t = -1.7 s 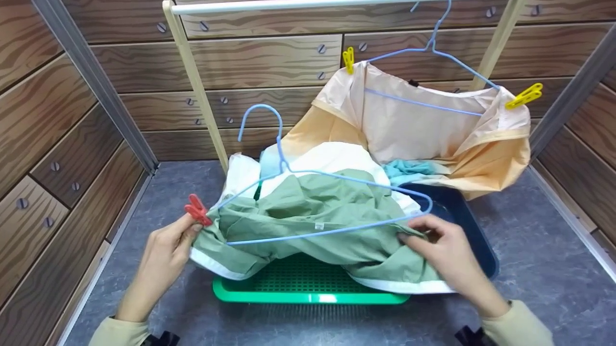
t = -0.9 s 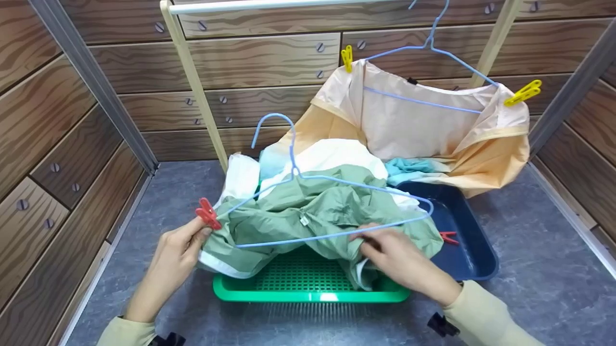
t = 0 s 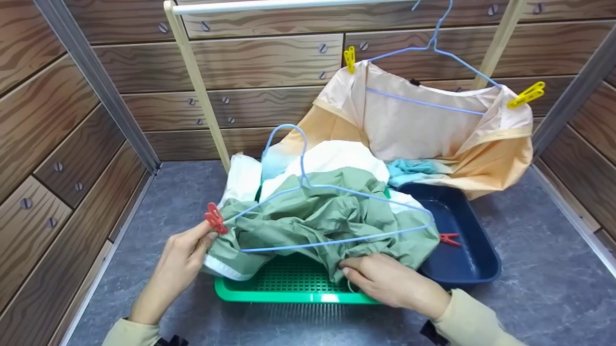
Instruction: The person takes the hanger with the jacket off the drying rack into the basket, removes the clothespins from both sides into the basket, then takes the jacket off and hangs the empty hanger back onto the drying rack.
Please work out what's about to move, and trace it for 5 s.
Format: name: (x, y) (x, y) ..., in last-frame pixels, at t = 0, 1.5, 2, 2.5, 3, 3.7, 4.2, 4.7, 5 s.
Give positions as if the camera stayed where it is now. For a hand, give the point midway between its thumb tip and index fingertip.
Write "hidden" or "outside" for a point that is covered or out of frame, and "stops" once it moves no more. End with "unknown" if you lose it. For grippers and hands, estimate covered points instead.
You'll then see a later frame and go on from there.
blue wire hanger: (318, 210) (320, 224) stops
left hand: (232, 235) (237, 239) (238, 239) (238, 241) (239, 240) (239, 240) (240, 240) (236, 223) (236, 222)
right hand: (349, 275) (396, 227) (397, 228) (398, 228) (399, 230) stops

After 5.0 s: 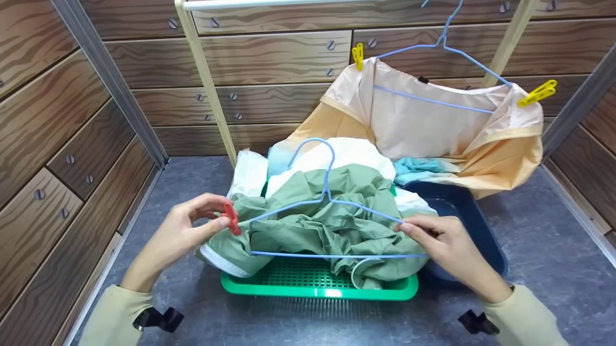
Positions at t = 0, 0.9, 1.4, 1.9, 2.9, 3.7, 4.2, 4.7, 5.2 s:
blue wire hanger: (328, 223) (327, 226) (325, 230) (324, 227) (313, 226) (306, 214) (308, 216) (313, 223) (309, 220)
red clothespin: (231, 219) (231, 222) (228, 216) (222, 211) (416, 227) (483, 174) (470, 208) (456, 243) (456, 243)
left hand: (243, 216) (240, 218) (235, 212) (229, 207) (422, 223) (496, 179) (477, 186) (431, 200) (380, 222)
right hand: (406, 232) (405, 235) (402, 238) (400, 236) (396, 236) (394, 242) (394, 244) (389, 238) (387, 239)

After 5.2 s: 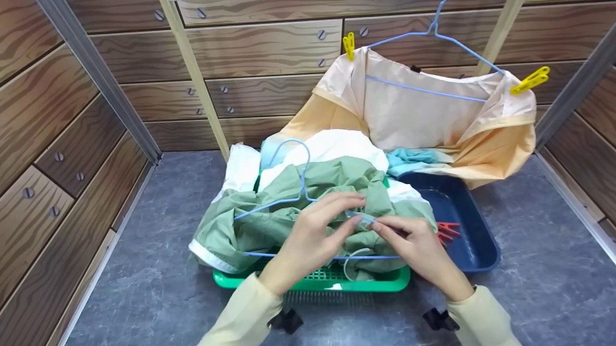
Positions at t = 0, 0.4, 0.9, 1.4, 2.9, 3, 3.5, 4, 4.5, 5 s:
blue wire hanger: (300, 213) (309, 223) (309, 222) (311, 220) (331, 209) (334, 206) (341, 200) (342, 200) (347, 191) (355, 181)
green jacket with white cuffs: (300, 211) (300, 211) (317, 217) stops
left hand: (370, 214) (275, 204) (242, 220) (250, 227) (238, 218) (240, 214) (288, 221) (314, 268) (314, 250) (246, 176)
right hand: (379, 231) (380, 232) (381, 230) (383, 229) (414, 227) (416, 226) (422, 223) (421, 224) (426, 219) (430, 213)

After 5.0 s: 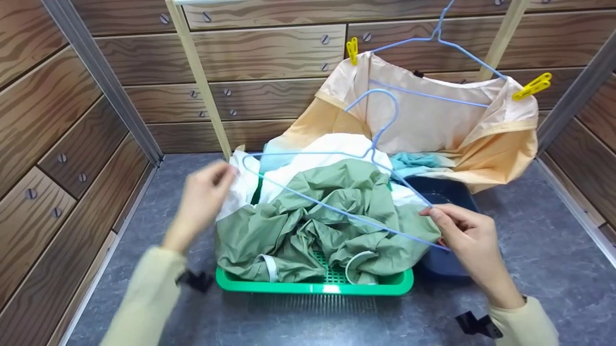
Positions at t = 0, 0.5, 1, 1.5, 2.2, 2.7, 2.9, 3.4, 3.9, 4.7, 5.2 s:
blue wire hanger: (358, 185) (359, 182) (359, 181) (357, 180) (358, 168) (375, 137) (375, 111) (348, 70) (323, 52) (308, 73) (305, 76)
left hand: (250, 179) (215, 129) (222, 118) stops
right hand: (433, 217) (433, 215) (431, 212) (433, 211) (439, 197) (453, 166) (449, 143) (416, 90) (380, 67) (362, 87) (358, 100)

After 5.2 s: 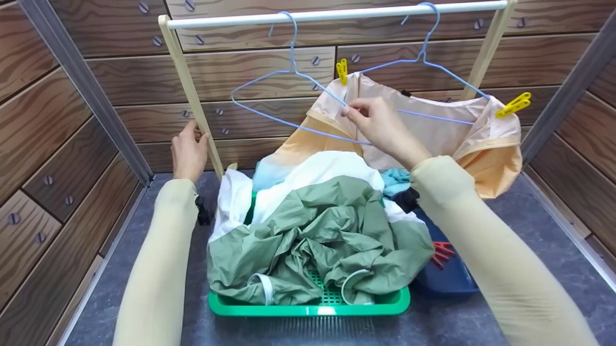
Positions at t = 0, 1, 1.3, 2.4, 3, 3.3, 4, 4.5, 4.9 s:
left hand: (219, 138) (219, 138) (219, 138) (219, 140) (220, 152) (228, 180) (236, 206) (233, 203) (237, 209)
right hand: (349, 119) (347, 130) (350, 131) (391, 141) (419, 170) (421, 190) (428, 199) (432, 195) (441, 188)

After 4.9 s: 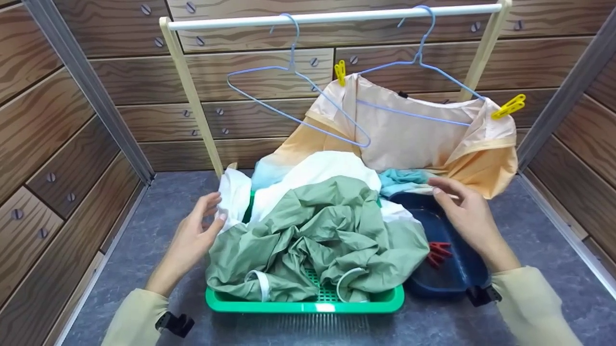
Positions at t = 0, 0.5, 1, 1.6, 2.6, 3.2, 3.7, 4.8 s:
blue wire hanger: (417, 86) (417, 86) (417, 86) (415, 89) (413, 91) (411, 91) (411, 92) (423, 72)
peach and light blue jacket: (407, 143) (407, 143) (407, 143) (402, 141) (401, 138) (398, 141) (397, 141) (398, 124)
yellow clothespin: (341, 73) (341, 73) (341, 73) (341, 73) (341, 73) (341, 73) (341, 73) (346, 52)
yellow clothespin: (509, 107) (509, 107) (509, 107) (509, 107) (509, 107) (509, 107) (509, 107) (531, 90)
left hand: (235, 207) (228, 203) (222, 199) (206, 160) (200, 122) (215, 123) stops
right hand: (436, 188) (457, 154) (472, 95) (465, 95) (456, 100) (450, 102) (452, 101) (471, 80)

